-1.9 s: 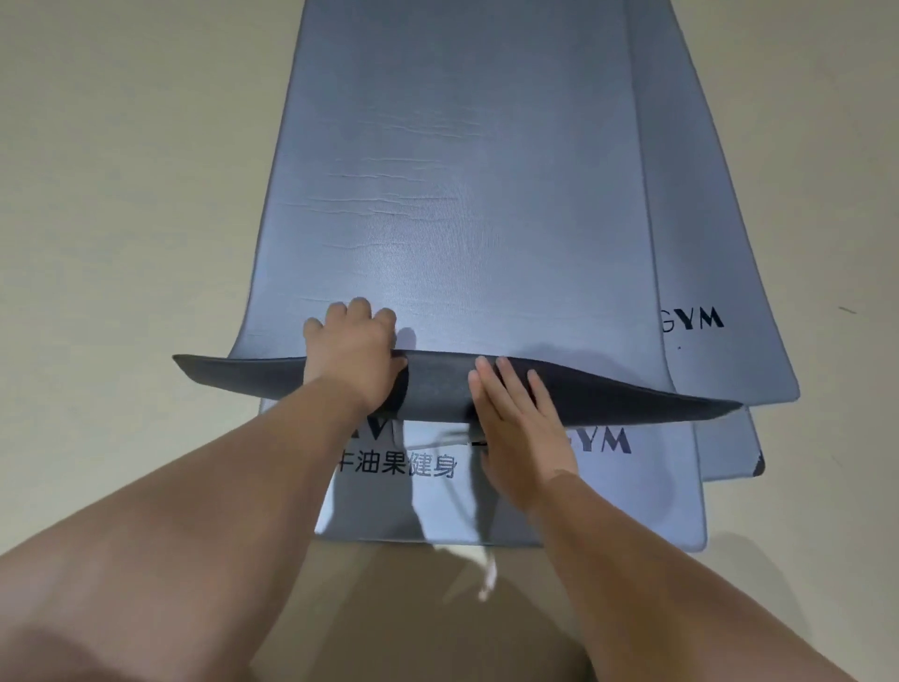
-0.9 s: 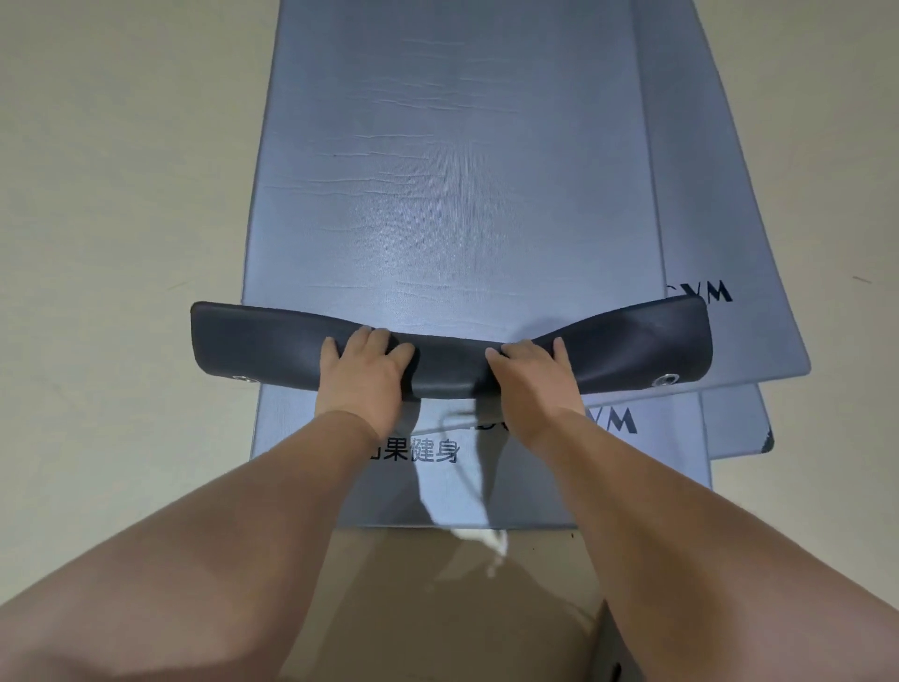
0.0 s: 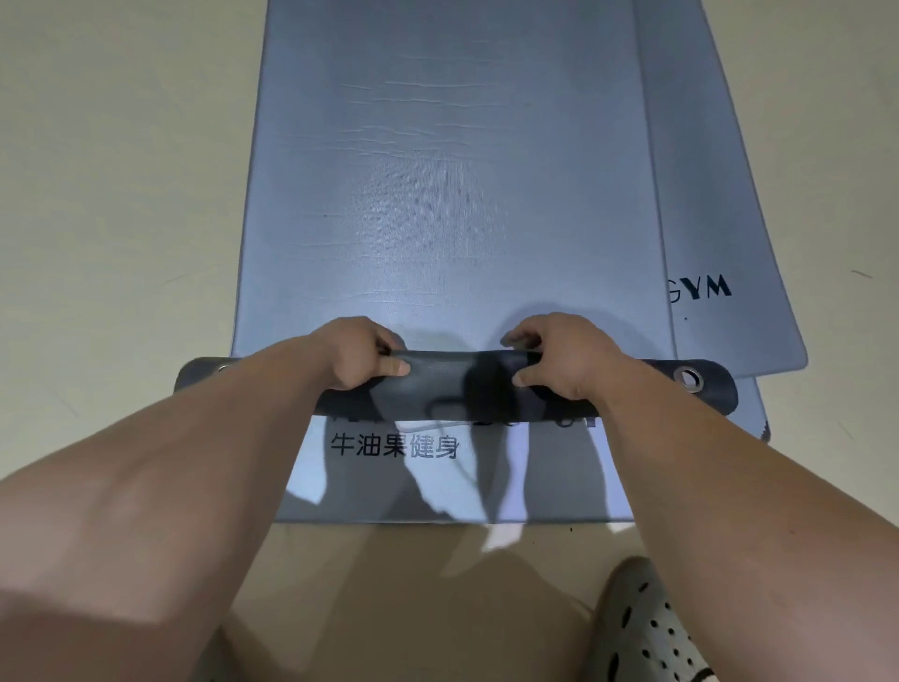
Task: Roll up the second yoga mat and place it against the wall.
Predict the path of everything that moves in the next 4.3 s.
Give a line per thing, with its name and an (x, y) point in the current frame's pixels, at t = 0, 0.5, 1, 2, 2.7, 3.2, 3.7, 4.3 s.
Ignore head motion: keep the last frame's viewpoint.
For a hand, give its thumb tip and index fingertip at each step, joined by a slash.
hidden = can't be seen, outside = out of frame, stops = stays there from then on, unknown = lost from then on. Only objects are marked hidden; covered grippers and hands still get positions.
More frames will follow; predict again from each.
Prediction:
gray yoga mat with black underside: (452, 211) (457, 202) (458, 202) (456, 139) (455, 107) (457, 101) (458, 106) (467, 155)
left hand: (409, 366)/(408, 362) (405, 335)/(385, 313) (411, 401)/(412, 356) (456, 373)/(418, 270) (473, 293)/(429, 184) (409, 252)/(425, 184) (408, 272)/(425, 220) (479, 348)/(432, 248)
right hand: (517, 382)/(508, 342) (505, 429)/(492, 359) (513, 383)/(478, 323) (512, 302)/(491, 274) (472, 310)/(508, 205) (492, 260)/(487, 167) (514, 282)/(477, 214) (521, 353)/(491, 324)

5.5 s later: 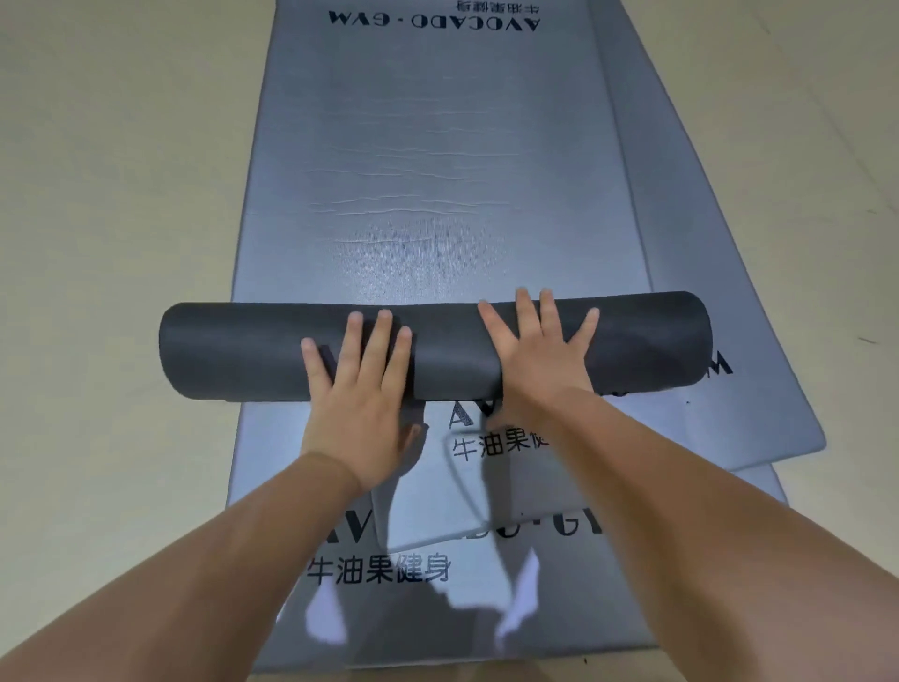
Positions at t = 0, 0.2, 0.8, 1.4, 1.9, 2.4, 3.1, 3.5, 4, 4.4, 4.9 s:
gray yoga mat with black underside: (438, 239) (436, 239) (432, 216) (434, 292) (425, 325) (433, 310) (431, 264) (438, 250) (436, 255) (442, 354) (437, 426)
left hand: (424, 426)/(396, 327) (440, 418)/(393, 311) (415, 351)/(397, 255) (395, 442)/(388, 379) (385, 483)/(394, 406) (429, 448)/(398, 347) (438, 393)/(395, 277) (427, 366)/(391, 238) (409, 338)/(400, 260) (404, 438)/(397, 369) (405, 533)/(400, 449)
right hand: (492, 411)/(489, 292) (474, 386)/(484, 269) (518, 332)/(472, 250) (519, 427)/(468, 352) (442, 489)/(472, 383) (440, 361)/(477, 289) (447, 395)/(488, 274) (447, 353)/(468, 236) (501, 328)/(470, 239) (511, 432)/(472, 344) (479, 520)/(456, 386)

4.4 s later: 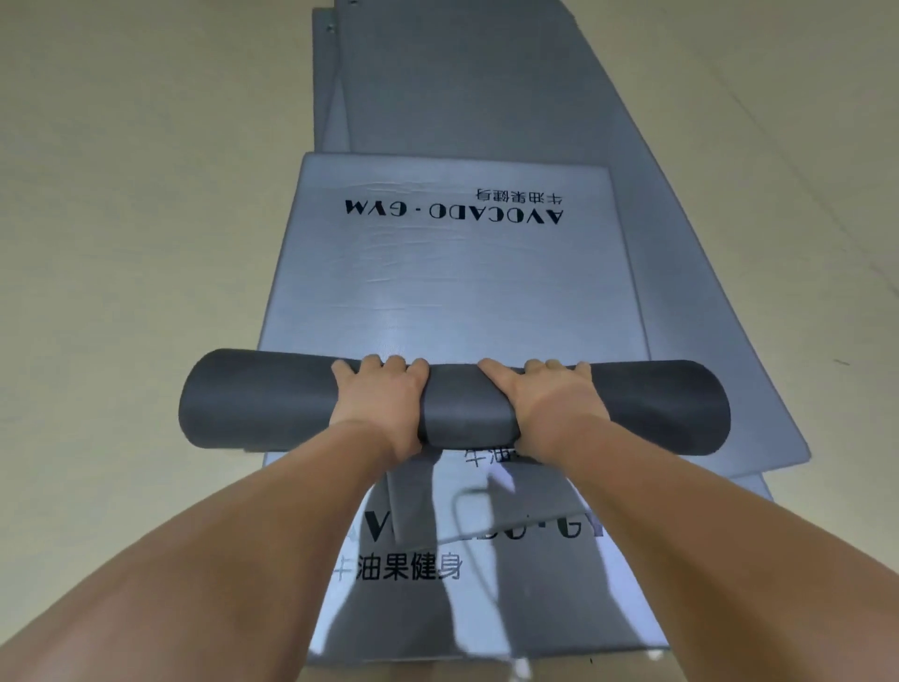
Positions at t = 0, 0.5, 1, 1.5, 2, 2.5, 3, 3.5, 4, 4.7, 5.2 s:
gray yoga mat with black underside: (457, 366) (454, 425) (451, 403) (450, 371) (450, 329) (451, 278) (451, 270) (448, 361) (441, 416) (449, 360) (446, 319)
left hand: (423, 440)/(417, 379) (425, 518)/(420, 447) (430, 443)/(418, 346) (466, 456)/(418, 341) (463, 423)/(426, 311) (457, 354)/(427, 230) (419, 319)/(425, 231) (400, 407)/(419, 323) (398, 474)/(420, 366) (460, 395)/(429, 309) (466, 378)/(431, 253)
right hand: (518, 436)/(483, 358) (491, 508)/(470, 391) (470, 464)/(483, 367) (475, 422)/(483, 349) (461, 380)/(489, 298) (470, 355)/(479, 227) (476, 320)/(465, 226) (474, 421)/(468, 311) (461, 496)/(472, 374) (450, 405)/(479, 294) (465, 387)/(468, 266)

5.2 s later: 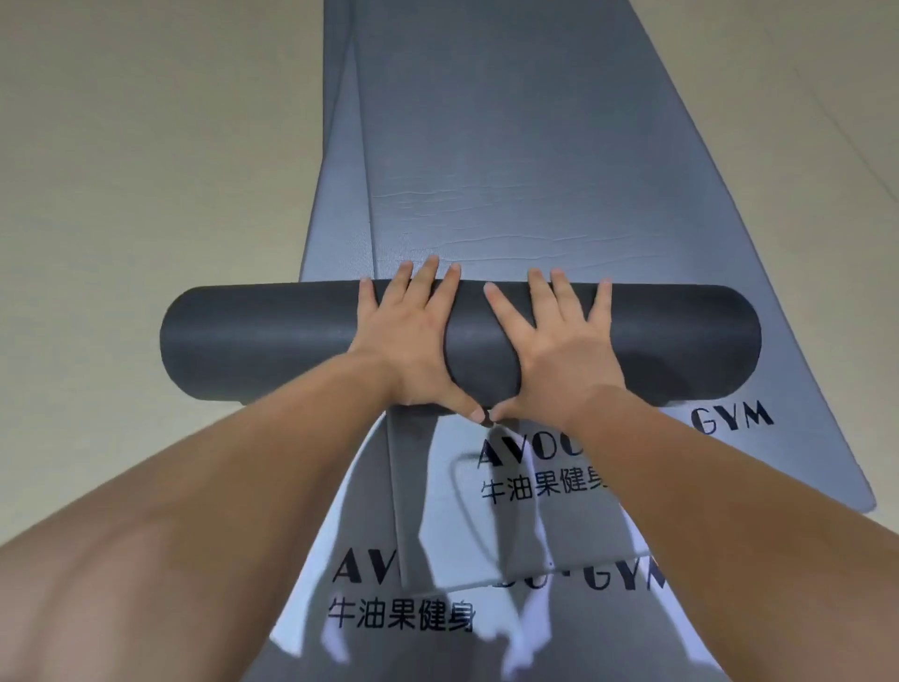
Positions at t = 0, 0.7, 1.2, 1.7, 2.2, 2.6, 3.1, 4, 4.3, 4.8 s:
gray yoga mat with black underside: (466, 342) (462, 322) (427, 367) (427, 383) (436, 433) (460, 401) (621, 47) hidden hidden hidden
left hand: (487, 414)/(451, 263) (469, 372)/(442, 281) (400, 386)/(376, 334) (399, 380)/(338, 359) (419, 395)/(418, 409) (427, 359)/(434, 372) (669, 74)/(552, 147) unknown
right hand: (485, 419)/(494, 281) (504, 380)/(471, 251) (445, 446)/(456, 337) (447, 441)/(473, 312) (424, 459)/(465, 357) (473, 448)/(483, 345) (766, 401)/(753, 80) unknown

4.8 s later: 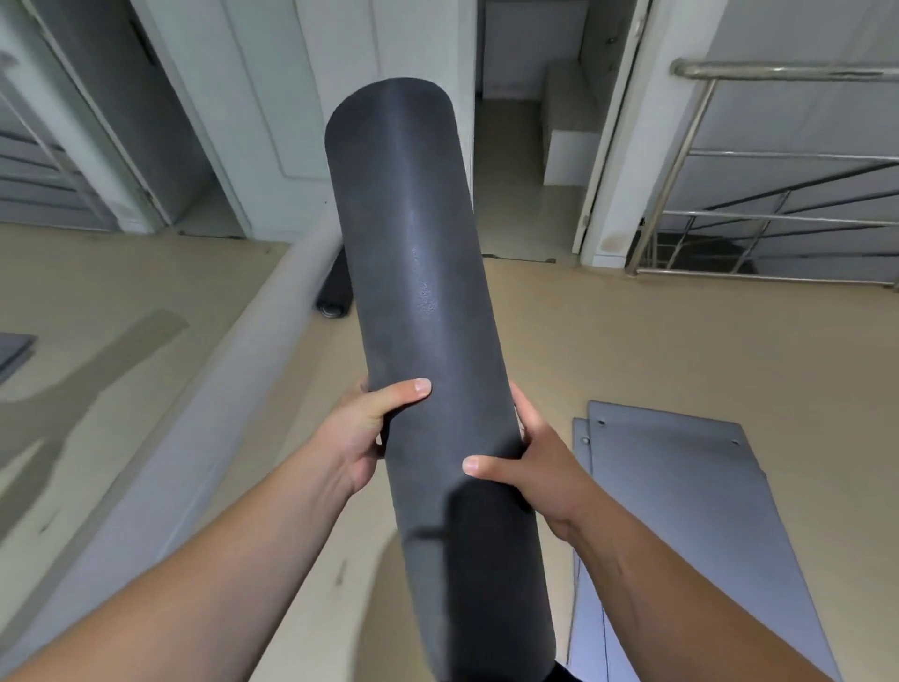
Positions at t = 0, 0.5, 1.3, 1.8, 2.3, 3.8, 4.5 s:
gray yoga mat with black underside: (444, 401) (383, 203) (355, 113) (355, 155) (378, 251) (365, 251) (367, 147)
left hand: (435, 395)/(426, 372) (378, 206)/(362, 221) (350, 111)/(347, 133) (349, 151)/(347, 169) (373, 253)/(370, 257) (353, 262)/(352, 261) (382, 135)/(376, 134)
right hand: (466, 472)/(481, 378) (398, 241)/(412, 205) (362, 136)/(376, 124) (357, 169)/(372, 166) (376, 258)/(388, 254) (369, 263)/(381, 263) (405, 134)/(416, 139)

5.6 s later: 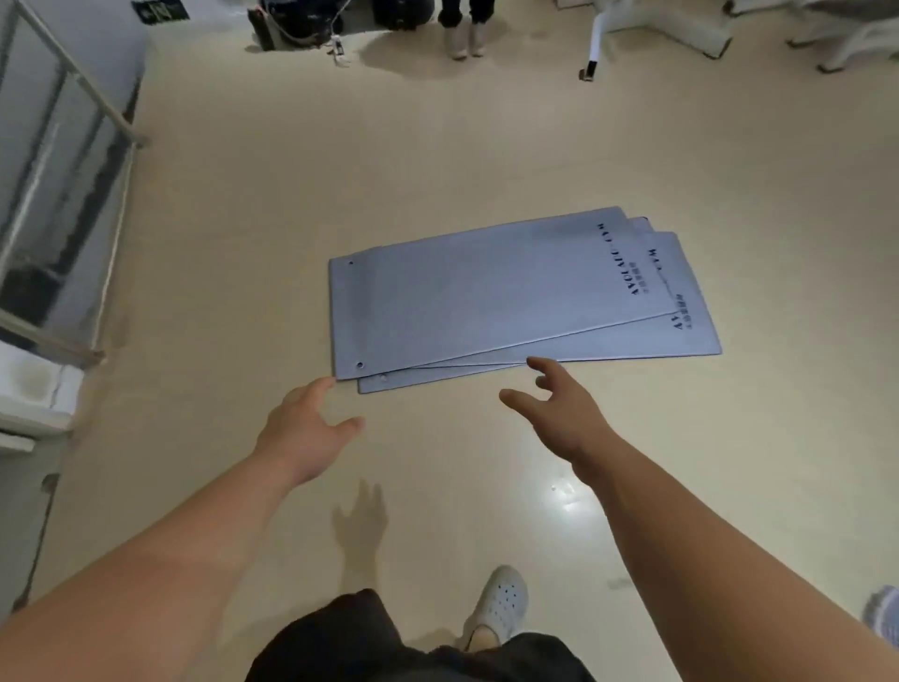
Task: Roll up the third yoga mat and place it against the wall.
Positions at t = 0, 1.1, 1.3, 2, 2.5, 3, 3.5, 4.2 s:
gray yoga mat with logo: (499, 288) (499, 288) (499, 288) (499, 288) (499, 288) (499, 288) (499, 288) (523, 298)
left hand: (361, 419)/(329, 383) (743, 149)/(704, 149) (755, 140)/(711, 149) (741, 153)/(712, 175) (700, 235)/(682, 254) (660, 285)/(647, 296) (671, 278)/(650, 290) (670, 284)/(654, 284)
right hand: (502, 387)/(525, 354) (855, 138)/(854, 137) (839, 117)/(827, 118) (754, 112)/(730, 124) (700, 210)/(682, 215) (652, 265)/(631, 268) (650, 249)/(630, 261) (654, 259)/(650, 263)

